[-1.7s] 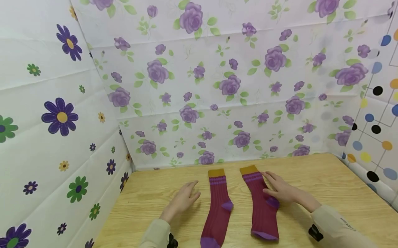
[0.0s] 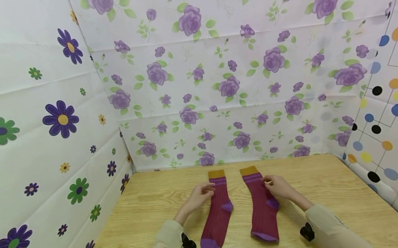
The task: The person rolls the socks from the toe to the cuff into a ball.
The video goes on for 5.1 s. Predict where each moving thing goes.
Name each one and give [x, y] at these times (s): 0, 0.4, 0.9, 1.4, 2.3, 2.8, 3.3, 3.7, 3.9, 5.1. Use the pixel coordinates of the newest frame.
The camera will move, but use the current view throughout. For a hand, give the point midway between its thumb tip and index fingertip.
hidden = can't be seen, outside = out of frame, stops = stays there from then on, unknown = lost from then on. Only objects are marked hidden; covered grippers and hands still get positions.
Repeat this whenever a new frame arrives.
left hand: [212, 186] [215, 188] [225, 190] [231, 190] [240, 195] [242, 194] [246, 194] [247, 194] [247, 194] [252, 199]

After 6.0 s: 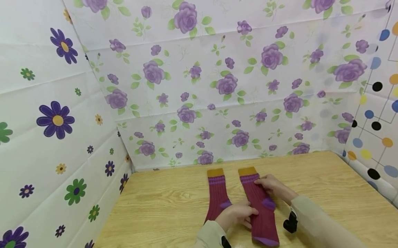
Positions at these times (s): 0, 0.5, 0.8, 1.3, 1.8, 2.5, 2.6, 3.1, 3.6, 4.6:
maroon sock with mustard cuff and purple heel: [261, 205] [258, 205] [256, 204] [251, 203] [248, 202] [243, 203] [242, 202] [239, 202] [236, 202] [233, 203]
left hand: [254, 208] [252, 212] [251, 212] [243, 208] [239, 207] [231, 208] [230, 208] [229, 210] stops
right hand: [251, 182] [252, 177] [251, 174] [247, 171] [244, 168] [241, 169] [240, 169] [237, 169] [235, 169] [232, 170]

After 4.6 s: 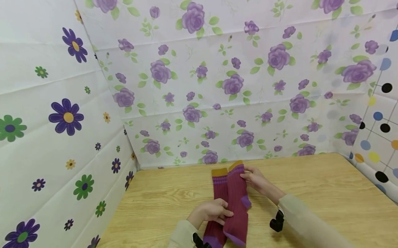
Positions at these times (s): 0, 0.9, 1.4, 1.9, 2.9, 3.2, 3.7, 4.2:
maroon sock with mustard cuff and purple heel: [238, 203] [231, 202] [229, 202] [225, 202] [222, 202] stops
left hand: [231, 211] [223, 210] [220, 210] [218, 210] [216, 210] [215, 210] [216, 211] [215, 216]
right hand: [236, 170] [230, 170] [227, 170] [223, 172] [220, 173] [220, 176] [222, 177] [223, 177]

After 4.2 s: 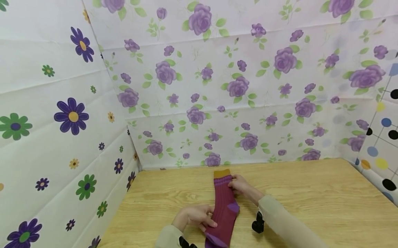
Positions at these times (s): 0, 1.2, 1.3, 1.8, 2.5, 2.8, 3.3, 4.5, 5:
left hand: [218, 220] [208, 224] [209, 224] [209, 225] [208, 218] [209, 213] [210, 210] [209, 214] [209, 224]
right hand: [226, 180] [229, 181] [230, 181] [228, 184] [226, 194] [224, 195] [224, 197] [220, 208] [219, 214]

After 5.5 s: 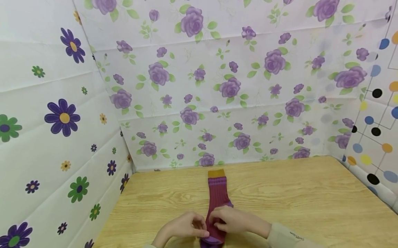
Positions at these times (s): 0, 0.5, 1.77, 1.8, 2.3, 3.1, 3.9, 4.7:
maroon sock with mustard cuff and purple heel: [205, 245] hidden hidden hidden hidden [212, 241] stops
left hand: [204, 231] [204, 238] [205, 242] [205, 242] [207, 244] [205, 235] [210, 236] [210, 240]
right hand: [210, 221] [209, 230] [205, 247] outside [208, 247] [205, 229] [209, 240] [209, 244]

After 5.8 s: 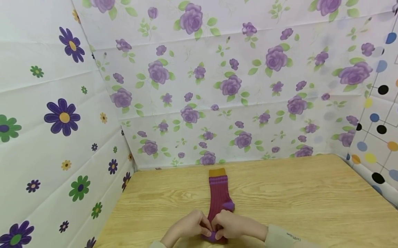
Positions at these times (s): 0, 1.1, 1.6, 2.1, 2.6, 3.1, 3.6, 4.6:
maroon sock with mustard cuff and purple heel: [212, 238] [211, 237] [211, 237] [211, 234] [213, 232] [213, 231] [215, 229] hidden
right hand: [212, 233] [210, 230] [209, 236] [213, 233] [216, 231] [216, 229] [216, 227] [217, 224]

